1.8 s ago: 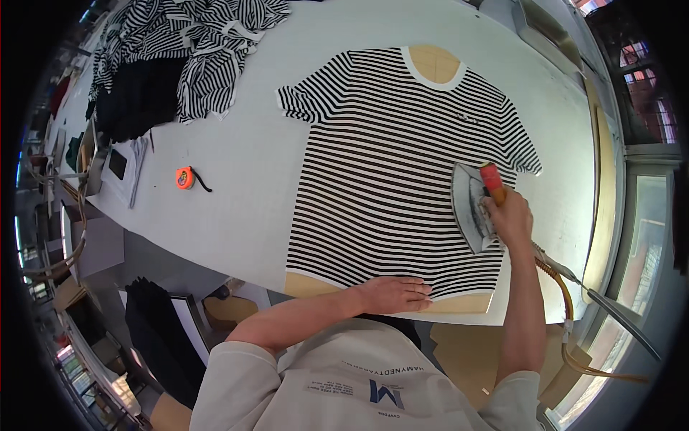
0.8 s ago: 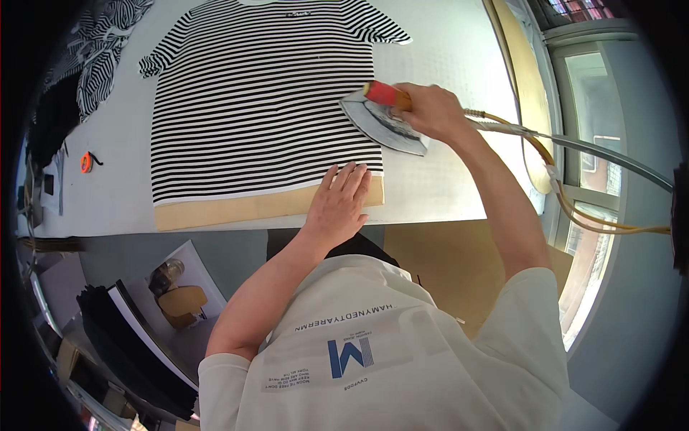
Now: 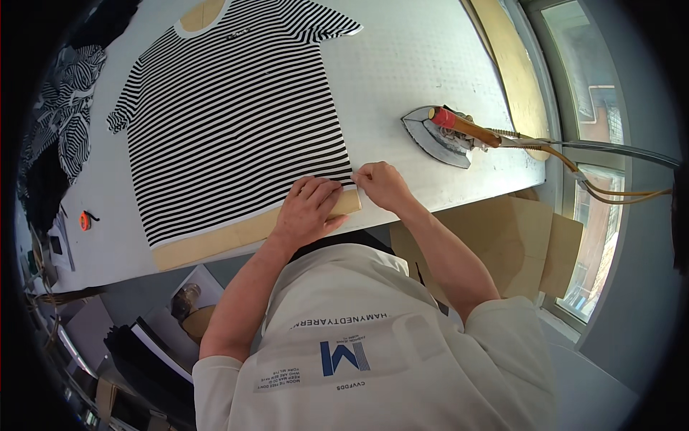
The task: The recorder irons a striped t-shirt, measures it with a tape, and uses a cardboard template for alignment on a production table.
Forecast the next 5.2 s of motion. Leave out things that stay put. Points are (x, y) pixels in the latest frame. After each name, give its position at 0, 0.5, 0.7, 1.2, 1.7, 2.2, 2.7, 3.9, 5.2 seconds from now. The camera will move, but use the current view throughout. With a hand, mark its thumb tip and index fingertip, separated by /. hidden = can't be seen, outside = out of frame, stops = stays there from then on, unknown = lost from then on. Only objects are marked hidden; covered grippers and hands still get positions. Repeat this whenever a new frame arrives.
steam iron with red-tipped handle: (441, 135) (444, 137) (419, 122) (316, 158) (254, 175) (171, 206) (223, 207) (320, 127) (320, 176)
left hand: (343, 213)/(343, 187) (350, 213)/(347, 185) (354, 208)/(344, 179) (342, 226)/(323, 196) (229, 245)/(197, 225) (209, 261)/(184, 239) (170, 252)/(157, 241) (344, 237)/(328, 190) (303, 253)/(288, 209)
right hand: (361, 179)/(364, 187) (463, 132)/(463, 114) (430, 114)/(435, 103) (336, 144)/(320, 125) (264, 161)/(262, 153) (169, 193)/(170, 186) (232, 199)/(212, 180) (344, 131)/(327, 100) (347, 174)/(327, 146)

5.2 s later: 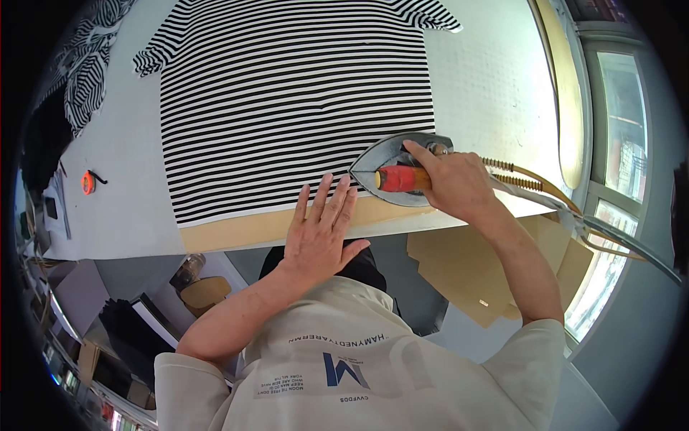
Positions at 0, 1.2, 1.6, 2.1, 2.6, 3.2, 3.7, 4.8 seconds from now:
steam iron with red-tipped handle: (403, 172) (195, 198) (279, 121) outside (491, 141) (524, 161) stops
black and white striped t-shirt: (296, 92) (296, 92) (296, 92) (296, 92) (296, 92) (296, 92) (296, 92) (305, 73)
torso-shaped cardboard template: (298, 108) (298, 108) (298, 108) (298, 108) (298, 108) (298, 108) (291, 101) (308, 89)
left hand: (368, 249)/(358, 200) (140, 232)/(133, 217) (135, 193)/(143, 185) (139, 195)/(148, 191) (150, 190)/(154, 185) (96, 180)/(88, 167) unknown
right hand: (428, 175)/(414, 141) (194, 201)/(192, 190) (288, 121)/(284, 92) outside (497, 131)/(512, 119) (356, 228)/(359, 218) (326, 237)/(327, 234) (340, 260)/(323, 262)

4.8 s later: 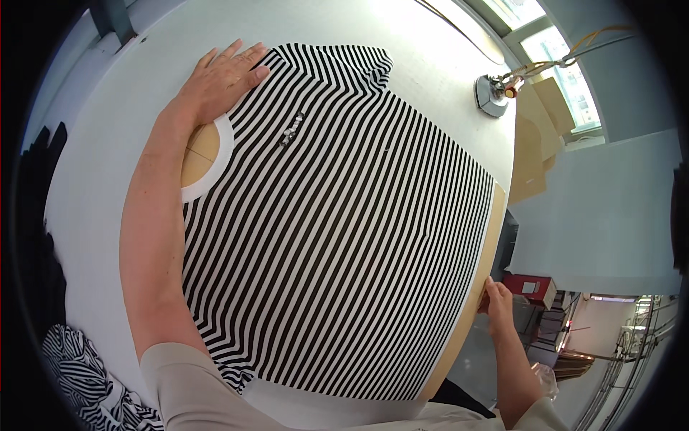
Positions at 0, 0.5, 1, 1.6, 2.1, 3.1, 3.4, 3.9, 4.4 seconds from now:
black and white striped t-shirt: (339, 221) (355, 259) (352, 252) (347, 243) (348, 250) (348, 250) (348, 250) (342, 237) (343, 235)
torso-shaped cardboard template: (350, 226) (372, 257) (412, 283) (453, 289) (478, 274) hidden hidden hidden hidden
left hand: (266, 71)/(259, 49) (190, 46)/(201, 40) unknown
right hand: (489, 279)/(481, 292) (485, 274)/(478, 278) (532, 296)/(520, 304) (546, 310)/(533, 313) (548, 288)/(536, 287) (466, 304)/(451, 292) (486, 259)/(472, 251) (470, 179)/(465, 173) (469, 179)/(473, 177)

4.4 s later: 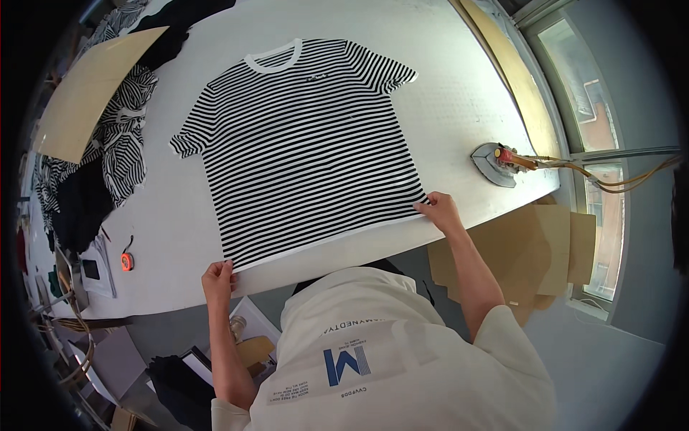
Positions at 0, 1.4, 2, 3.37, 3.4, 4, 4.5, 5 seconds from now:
orange tape measure: (127, 261) (127, 261) (127, 261) hidden hidden (274, 200) (399, 253) (374, 287)
left hand: (225, 259)/(228, 265) (358, 249)/(358, 218) (258, 224)/(237, 207) (140, 236)/(122, 234) (140, 246)/(123, 244) (268, 196)/(267, 189) (274, 101)/(280, 104) (289, 86)/(294, 92)
right hand: (421, 199)/(429, 205) (338, 162)/(344, 160) (423, 197)/(430, 200) (451, 91)/(456, 89) (451, 93)/(456, 92) (273, 198)/(249, 169) (383, 257)/(387, 240) (363, 286)/(365, 279)

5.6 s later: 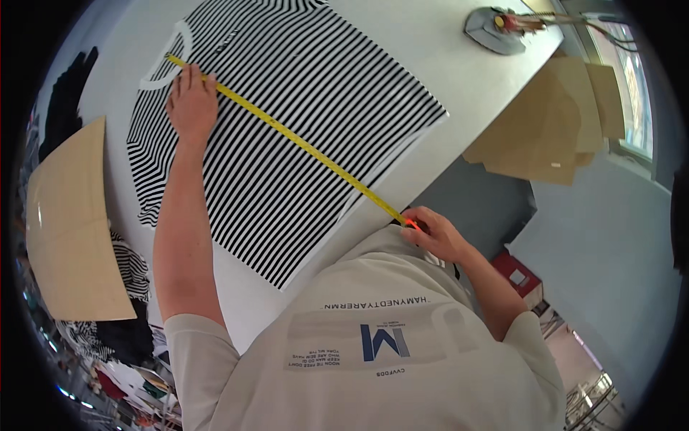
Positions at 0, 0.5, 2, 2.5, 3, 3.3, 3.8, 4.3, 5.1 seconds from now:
black and white striped t-shirt: (274, 135) (274, 135) (274, 135) (274, 135) (274, 135) (274, 135) (274, 135) (274, 135) (279, 96)
orange tape measure: (413, 225) (415, 226) (410, 230) (413, 225) (387, 233) (296, 270) (187, 280) (155, 241) (155, 241)
left hand: (214, 78)/(196, 66) (223, 95)/(200, 80) (242, 76)/(210, 67) (237, 77)/(203, 67) (225, 151)/(242, 134) (256, 259)/(277, 232) (220, 302)/(219, 298) (235, 257)/(219, 261) (327, 27)/(324, 14)
right hand: (406, 232)/(405, 221) (402, 234)/(402, 224) (406, 233)/(404, 224) (399, 232)/(398, 224) (376, 240)/(371, 213) (298, 280)/(274, 235) (429, 85)/(432, 67) (419, 69)/(419, 63) outside

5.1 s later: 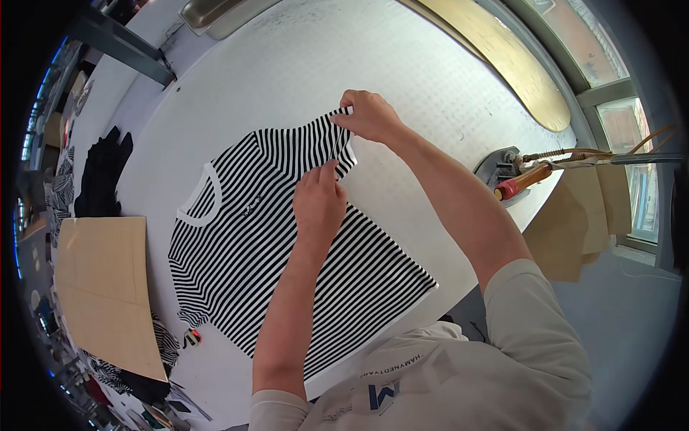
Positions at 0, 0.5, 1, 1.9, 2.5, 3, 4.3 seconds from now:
black and white striped t-shirt: (296, 253) (277, 255) (271, 293) (267, 288) (284, 270) stops
orange tape measure: (193, 337) (193, 337) (188, 343) (181, 366) (181, 366) hidden hidden
large brown cardboard template: (560, 226) (560, 226) (560, 226) (560, 226) (560, 226) (560, 226) (540, 274)
left hand: (337, 190)/(334, 177) (344, 197)/(348, 182) (201, 335)/(193, 333) (197, 308)/(191, 304) (199, 335)/(188, 324) (431, 323)/(432, 309) (498, 265)/(506, 264)
right hand: (340, 124)/(348, 118) (356, 127)/(355, 112) (248, 302)/(246, 294) (222, 316)/(216, 320) (368, 266)/(362, 263) (527, 280)/(529, 273) (524, 255)/(520, 243)

